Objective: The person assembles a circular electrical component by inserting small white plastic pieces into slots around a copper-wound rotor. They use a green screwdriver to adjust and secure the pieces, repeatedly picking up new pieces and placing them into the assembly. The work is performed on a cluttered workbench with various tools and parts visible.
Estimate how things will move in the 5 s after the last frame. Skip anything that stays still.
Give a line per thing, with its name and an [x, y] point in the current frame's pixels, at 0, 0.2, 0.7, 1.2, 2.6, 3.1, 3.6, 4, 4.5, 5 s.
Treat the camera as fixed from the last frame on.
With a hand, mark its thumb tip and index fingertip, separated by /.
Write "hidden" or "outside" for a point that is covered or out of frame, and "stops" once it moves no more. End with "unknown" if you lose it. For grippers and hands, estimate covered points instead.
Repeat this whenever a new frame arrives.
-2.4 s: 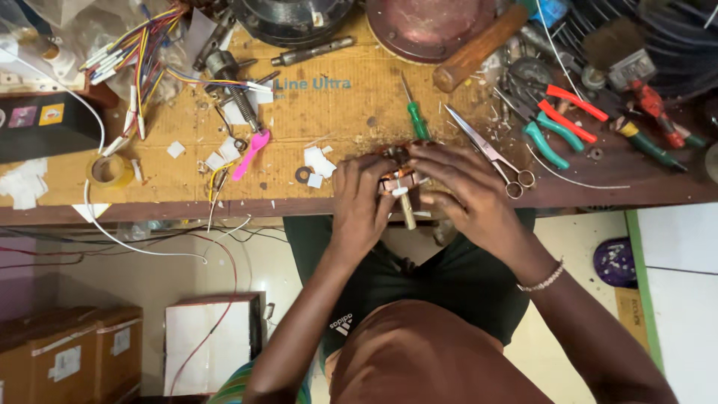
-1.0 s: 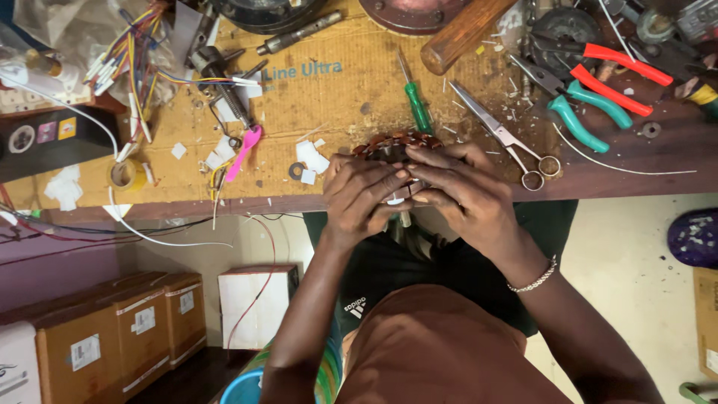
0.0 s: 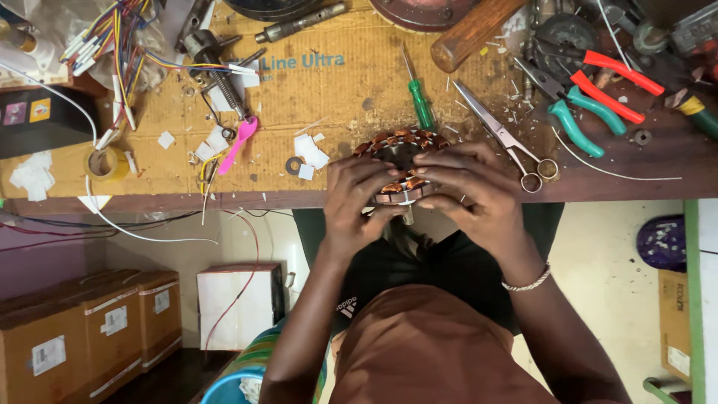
copper-wound stator with metal shaft: [401, 166] [400, 167] [395, 167] [399, 174] [390, 123] stops
steel scissors: [504, 136] [504, 136] [504, 136] [504, 136] [528, 160] [522, 209] [431, 266] [426, 268] [431, 270] [532, 174]
small white plastic insulation piece: [406, 201] [407, 201] [405, 203] [407, 201] hidden [361, 242] [407, 239] [400, 239] [401, 240] [397, 236]
left hand: [412, 210]/[394, 174] [407, 206]/[393, 175] [402, 206]/[392, 178] [396, 208]/[392, 174] [295, 213]/[290, 212] [353, 240]/[356, 232] [402, 236]/[404, 231] [396, 235]/[398, 232] [396, 237]/[400, 236] [388, 237]/[392, 229]
right hand: [420, 200]/[425, 169] [411, 202]/[417, 172] [405, 203]/[417, 179] [414, 199]/[421, 166] [557, 202]/[575, 192] [531, 263]/[545, 215] [436, 340]/[416, 294] [433, 337]/[415, 295] [441, 333]/[426, 303] [521, 228]/[535, 191]

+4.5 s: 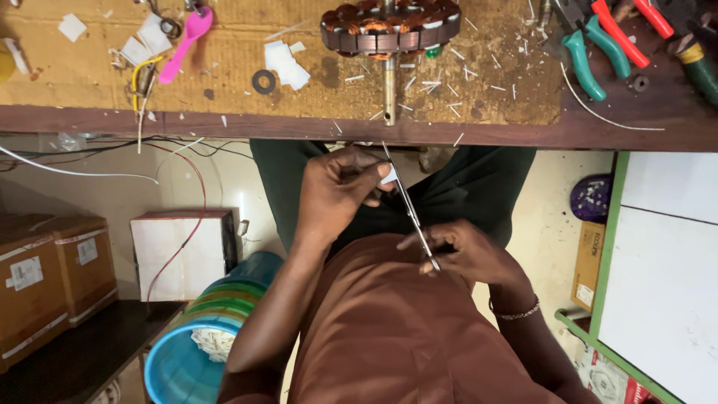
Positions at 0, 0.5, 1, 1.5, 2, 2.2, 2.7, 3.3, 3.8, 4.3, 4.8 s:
steel scissors: [411, 210] [534, 101] [528, 32] stops
small white plastic insulation piece: [388, 174] [384, 169] [407, 172] [406, 183] [396, 178] [398, 172] [415, 169] hidden hidden [392, 159] [408, 142]
left hand: [383, 170]/[386, 171] [375, 171]/[379, 162] [397, 174]/[401, 170] [396, 177]/[399, 175] [388, 172]/[392, 174] [386, 169]/[385, 168] [406, 175]/[408, 160] [409, 185]/[406, 170] [397, 189]/[400, 183] [386, 169]/[378, 164] [385, 168]/[371, 159]
right hand: [422, 274]/[405, 245] [520, 161]/[537, 120] [504, 125]/[494, 108] [415, 185]/[419, 170] [413, 177]/[414, 168] [410, 166]/[414, 154] [422, 172]/[429, 161] [429, 161]/[437, 150] [412, 190]/[417, 182] [409, 162]/[403, 148] [423, 133]/[427, 130]

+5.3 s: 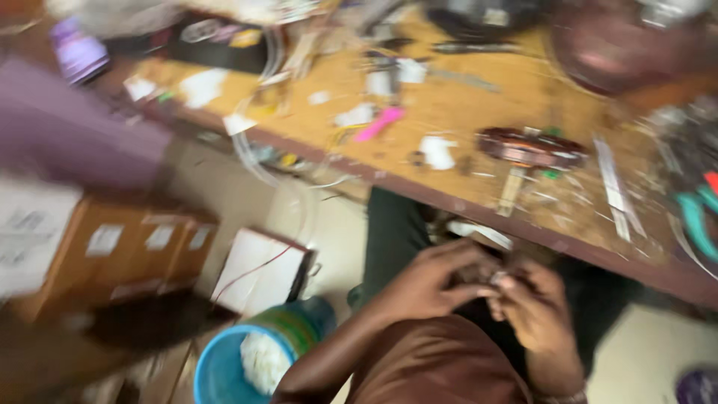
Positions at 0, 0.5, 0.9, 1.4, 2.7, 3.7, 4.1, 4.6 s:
small white plastic insulation piece: [497, 277] [518, 279] [629, 245] [534, 182] [536, 166] [549, 155] [559, 154] [572, 157]
left hand: [490, 294]/[494, 270] [515, 287]/[526, 266] [526, 159]/[561, 102] [536, 169]/[539, 77] [530, 162]/[546, 126] [533, 165]/[557, 127] [557, 176]/[567, 130] [559, 161]/[572, 126]
right hand: [509, 280]/[503, 276] [525, 279]/[516, 277] [635, 249]/[639, 246] [545, 186]/[550, 185] [552, 166]/[565, 165] [568, 164]/[579, 153] [576, 170]/[578, 165] [591, 174]/[592, 171]

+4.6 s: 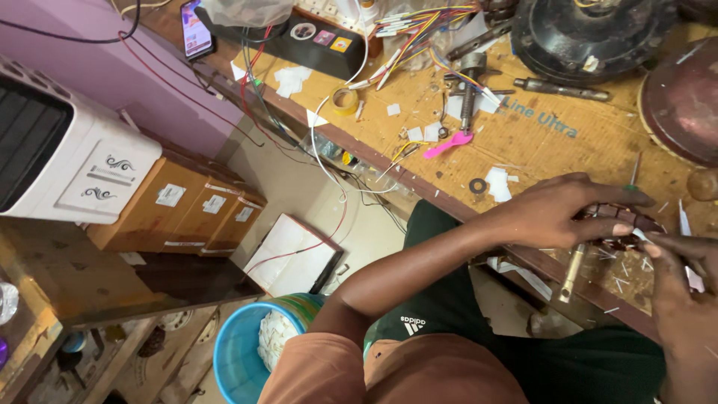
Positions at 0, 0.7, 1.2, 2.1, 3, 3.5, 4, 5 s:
copper-wound stator with metal shaft: [600, 221] [583, 215] [583, 215] [583, 215] [586, 227] [582, 222] [580, 220] [573, 222]
small white plastic insulation piece: [641, 235] [637, 174] [671, 179] [637, 187] [618, 249] [611, 240] [610, 234] [594, 235]
left hand: [626, 234]/[650, 203] [292, 63]/[264, 42] [278, 46]/[249, 8] [517, 230]/[544, 186] [584, 248]/[613, 215] [581, 241]/[614, 208] [578, 235]/[616, 207] [579, 238]/[607, 208]
right hand: [658, 258]/[660, 255] [654, 174]/[659, 177] [675, 195]/[678, 191] [646, 183]/[651, 186] [631, 255]/[643, 258] [625, 250]/[633, 244] [623, 240]/[633, 235] [606, 245]/[616, 239]

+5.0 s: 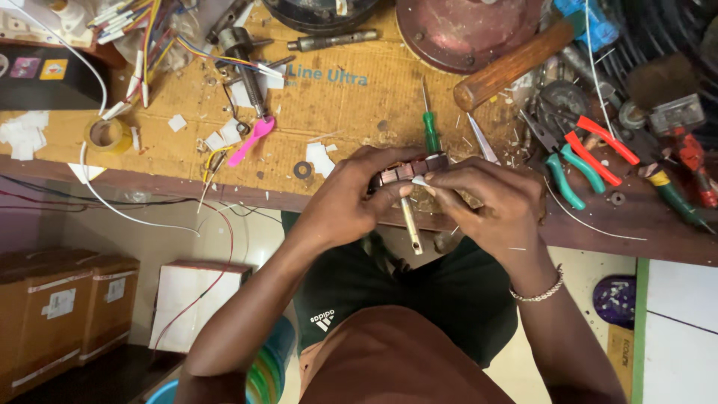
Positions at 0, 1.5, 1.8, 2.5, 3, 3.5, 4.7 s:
copper-wound stator with metal shaft: [401, 174] [413, 170] [418, 171] [420, 166] [421, 166] [412, 191] [391, 211]
small white plastic insulation piece: [420, 181] [437, 173] [436, 175] [439, 172] [438, 173] [428, 201] hidden
left hand: [410, 188]/[420, 149] [428, 182]/[429, 157] [425, 184]/[430, 157] [428, 182]/[428, 154] [430, 183]/[425, 156] [416, 212]/[430, 172] [399, 234]/[381, 206]
right hand: [433, 184]/[436, 177] [443, 189]/[443, 179] [447, 183]/[443, 175] [464, 185]/[450, 173] [454, 176]/[448, 170] [436, 194]/[456, 171] [404, 226]/[403, 200]

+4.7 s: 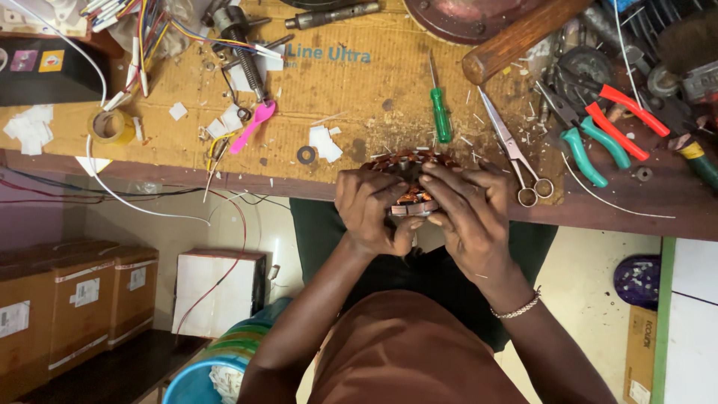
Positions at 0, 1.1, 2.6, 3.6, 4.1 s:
copper-wound stator with metal shaft: [413, 187] [421, 171] [417, 185] [413, 185] [425, 176]
small white plastic insulation piece: hidden [432, 182] [433, 209] [426, 197] [431, 189]
left hand: [422, 211]/[402, 183] [417, 190]/[417, 149] [418, 217]/[423, 178] [416, 200]/[411, 164] [429, 194]/[428, 161]
right hand: [427, 203]/[425, 176] [436, 186]/[434, 154] [445, 214]/[441, 153] [430, 200]/[424, 157] [448, 183]/[447, 146]

